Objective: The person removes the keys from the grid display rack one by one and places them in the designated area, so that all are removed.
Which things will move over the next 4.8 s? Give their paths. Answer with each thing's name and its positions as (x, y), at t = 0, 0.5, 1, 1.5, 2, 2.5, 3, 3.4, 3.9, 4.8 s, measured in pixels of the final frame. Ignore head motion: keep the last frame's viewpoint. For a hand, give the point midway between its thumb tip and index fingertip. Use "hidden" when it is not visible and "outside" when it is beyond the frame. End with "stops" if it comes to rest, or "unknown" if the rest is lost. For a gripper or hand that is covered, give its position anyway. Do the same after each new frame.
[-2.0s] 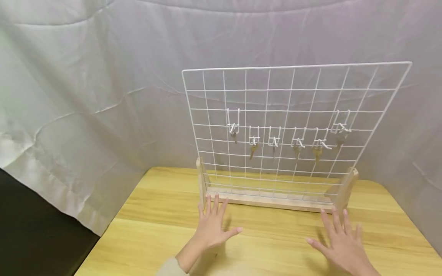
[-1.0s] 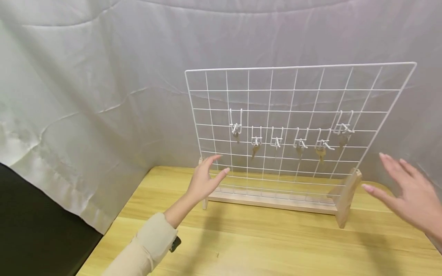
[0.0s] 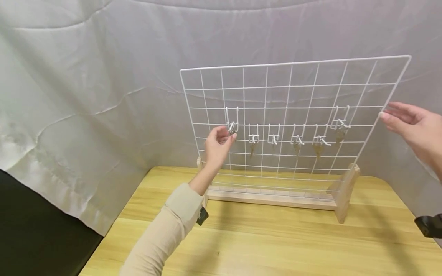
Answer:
silver key on a ring: (233, 131) (233, 132) (233, 131) (236, 134) (233, 135) (230, 138) (230, 142) (227, 143) (222, 149) (220, 185)
left hand: (233, 131) (233, 130) (233, 131) (237, 131) (235, 132) (232, 134) (231, 136) (228, 136) (225, 144) (221, 181)

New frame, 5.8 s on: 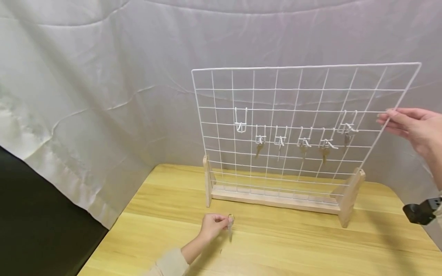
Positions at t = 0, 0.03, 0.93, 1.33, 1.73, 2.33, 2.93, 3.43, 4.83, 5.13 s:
silver key on a ring: (230, 228) (231, 229) (227, 241) stops
left hand: (232, 220) (232, 222) (230, 238) (228, 239) (226, 229) (241, 172) (254, 150) (261, 145) (262, 149) (262, 150)

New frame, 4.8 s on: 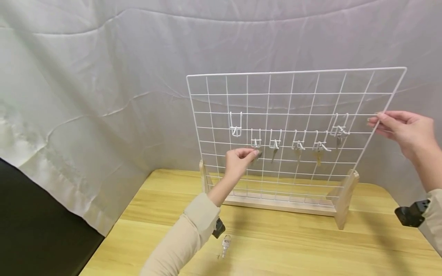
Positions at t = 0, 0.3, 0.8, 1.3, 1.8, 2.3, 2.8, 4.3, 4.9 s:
silver key on a ring: (258, 155) (257, 157) (258, 164) (253, 188) (254, 210) (252, 228) (252, 242) stops
left hand: (258, 152) (258, 153) (260, 159) (254, 183) (255, 206) (253, 224) (251, 238) (250, 226) (267, 164)

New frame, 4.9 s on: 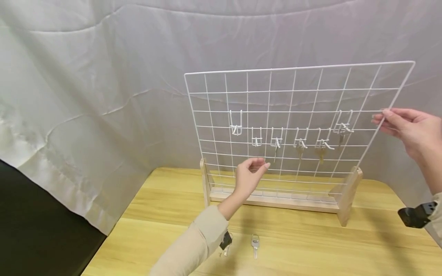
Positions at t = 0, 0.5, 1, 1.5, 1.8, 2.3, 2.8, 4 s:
silver key on a ring: (276, 152) (277, 150) (276, 152) (279, 154) (279, 157) (282, 161) (279, 189) (278, 242)
left hand: (269, 163) (280, 149) (280, 147) (280, 150) (279, 151) (282, 155) (279, 183) (277, 235)

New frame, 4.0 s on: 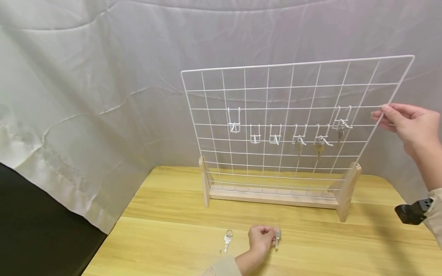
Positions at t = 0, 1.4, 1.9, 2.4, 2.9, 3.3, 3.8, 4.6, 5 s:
silver key on a ring: (278, 238) (279, 250) stops
left hand: (277, 231) (273, 241) (257, 203) (243, 172) (210, 143) (197, 124) (202, 125) stops
right hand: (382, 107) (382, 108) (381, 106) (382, 106) (381, 108) (381, 108) (383, 108) (349, 141) (310, 150)

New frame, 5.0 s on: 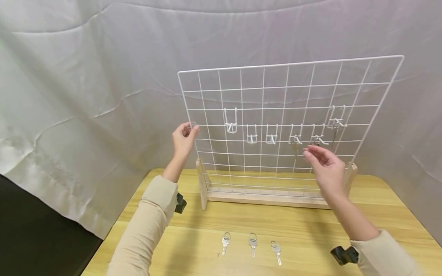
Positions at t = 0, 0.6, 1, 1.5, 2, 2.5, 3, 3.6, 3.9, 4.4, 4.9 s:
silver key on a ring: (295, 148) (293, 149) (292, 152) (295, 156) (301, 157) (302, 173) (302, 197) (299, 218) (301, 230) (300, 241) (297, 245)
right hand: (306, 150) (293, 145) (296, 145) (298, 149) (302, 149) (302, 164) (302, 187) (301, 214) (302, 225) (302, 237) (301, 241)

